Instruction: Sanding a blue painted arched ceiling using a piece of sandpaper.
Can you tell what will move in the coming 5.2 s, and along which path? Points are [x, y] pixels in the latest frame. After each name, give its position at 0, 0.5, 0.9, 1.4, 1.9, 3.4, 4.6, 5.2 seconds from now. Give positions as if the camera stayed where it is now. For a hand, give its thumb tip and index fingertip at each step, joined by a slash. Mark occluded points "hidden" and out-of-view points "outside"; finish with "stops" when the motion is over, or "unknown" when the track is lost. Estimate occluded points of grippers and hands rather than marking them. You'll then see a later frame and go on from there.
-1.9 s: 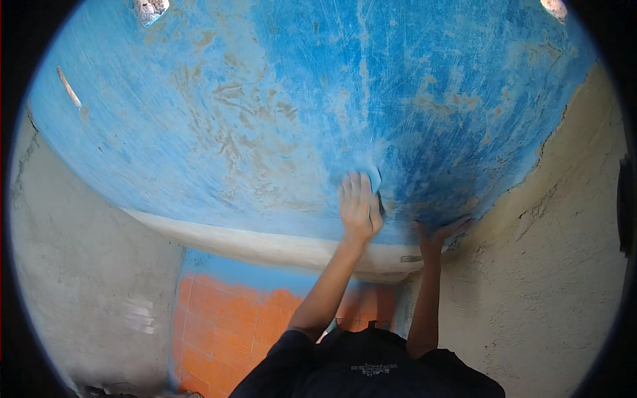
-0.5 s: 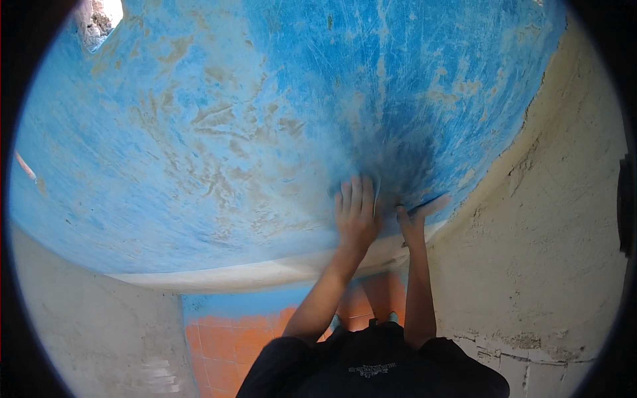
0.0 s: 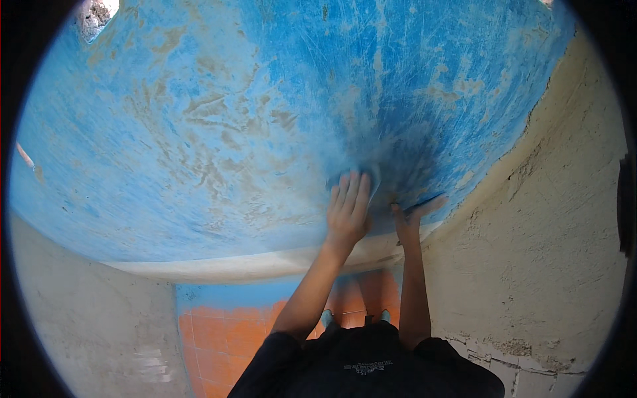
blue-dusted sandpaper sheet: [355, 184] [343, 188] [363, 151] [357, 160] [341, 176] [363, 189] [368, 184] [373, 175]
left hand: [367, 194]/[361, 170] [351, 199]/[357, 175] [364, 178]/[372, 147] [361, 179]/[364, 151] [353, 185]/[353, 158] [371, 200]/[369, 177] [379, 193]/[375, 169] [375, 194]/[376, 167]
right hand: [391, 207]/[422, 189] [394, 201]/[442, 196] unknown

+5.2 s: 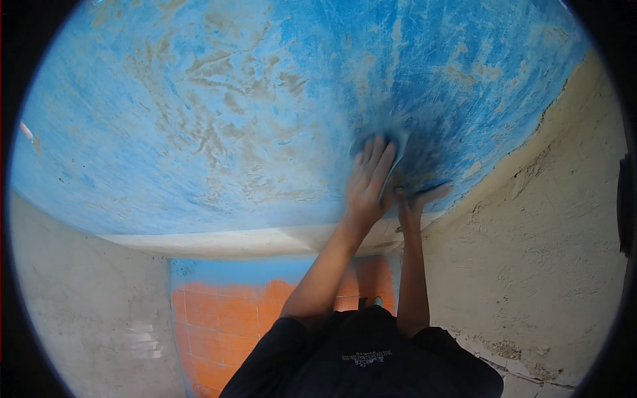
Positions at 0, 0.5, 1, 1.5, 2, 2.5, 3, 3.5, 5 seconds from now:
blue-dusted sandpaper sheet: [381, 154] [395, 127] [399, 88] [399, 92] [408, 83] [399, 113] [387, 143] [383, 159] [361, 189]
left hand: [382, 175]/[385, 146] [398, 156]/[401, 123] [407, 125]/[413, 88] [407, 134]/[408, 95] [414, 122]/[419, 82] [402, 142]/[407, 110] [395, 157]/[400, 129] [392, 170]/[396, 142] [367, 199]/[362, 181]
right hand: [396, 186]/[442, 180] [397, 185]/[437, 175] [401, 185]/[447, 184] [403, 186]/[443, 182] [402, 186]/[432, 175] [401, 192]/[420, 175] [404, 192]/[411, 177] [407, 189]/[426, 173] [406, 193]/[446, 183]

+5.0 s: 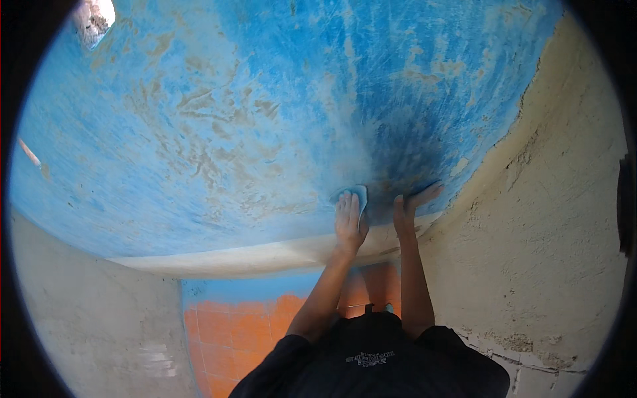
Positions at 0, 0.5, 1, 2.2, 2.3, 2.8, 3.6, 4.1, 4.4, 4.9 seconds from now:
blue-dusted sandpaper sheet: [352, 199] [339, 201] [339, 199] [331, 197] [332, 207] [335, 213] [336, 186] [338, 183] [351, 149] [344, 148]
left hand: [360, 207]/[352, 191] [350, 208]/[340, 191] [348, 207]/[338, 190] [341, 207]/[332, 190] [339, 215]/[331, 201] [342, 219]/[336, 205] [343, 200]/[334, 181] [347, 196]/[338, 177] [362, 175]/[353, 147] [358, 174]/[344, 149]

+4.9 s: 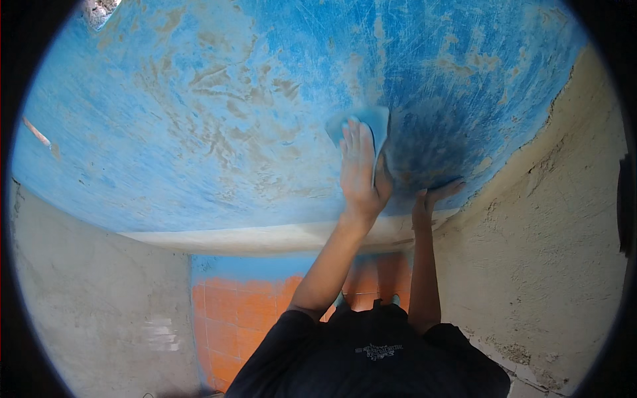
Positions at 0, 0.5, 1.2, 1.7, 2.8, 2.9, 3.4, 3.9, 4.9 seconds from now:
blue-dusted sandpaper sheet: [359, 133] [357, 131] [370, 190] [368, 191] [355, 137] [345, 107] [352, 128] [363, 133] [345, 187]
left hand: [372, 161]/[359, 135] [373, 157]/[357, 130] [369, 200]/[370, 182] [370, 203]/[368, 186] [371, 160]/[355, 133] [369, 135]/[348, 101] [363, 155]/[351, 124] [373, 158]/[364, 128] [351, 196]/[345, 180]

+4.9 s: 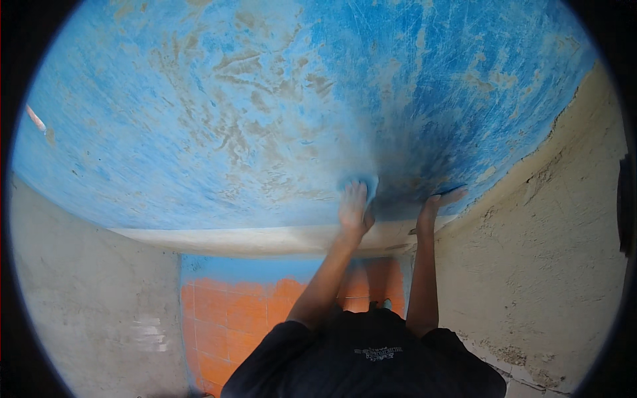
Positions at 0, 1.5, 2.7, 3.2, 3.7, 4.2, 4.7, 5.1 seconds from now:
blue-dusted sandpaper sheet: [358, 190] [361, 208] [375, 108] [384, 93] [383, 118] [378, 159] [372, 174] [375, 164]
left hand: [363, 199]/[359, 183] [365, 218]/[362, 204] [394, 138]/[381, 106] [407, 120]/[393, 85] [402, 139]/[390, 110] [391, 174]/[381, 149] [387, 178]/[376, 157] [390, 175]/[379, 152]

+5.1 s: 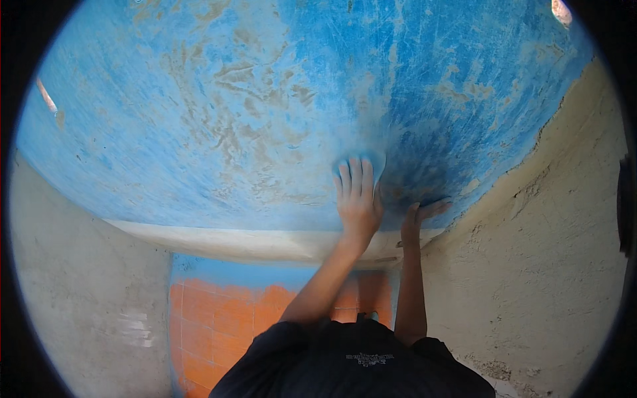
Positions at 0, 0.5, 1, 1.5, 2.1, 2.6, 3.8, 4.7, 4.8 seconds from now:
blue-dusted sandpaper sheet: [359, 171] [364, 175] [363, 161] [358, 133] [364, 172] [360, 165] [358, 189] [352, 113] [375, 186]
left hand: [373, 182]/[363, 160] [377, 186]/[366, 163] [378, 173]/[367, 148] [382, 152]/[367, 123] [378, 185]/[368, 161] [374, 181]/[365, 156] [371, 198]/[359, 179] [373, 138]/[361, 106] [379, 203]/[381, 180]

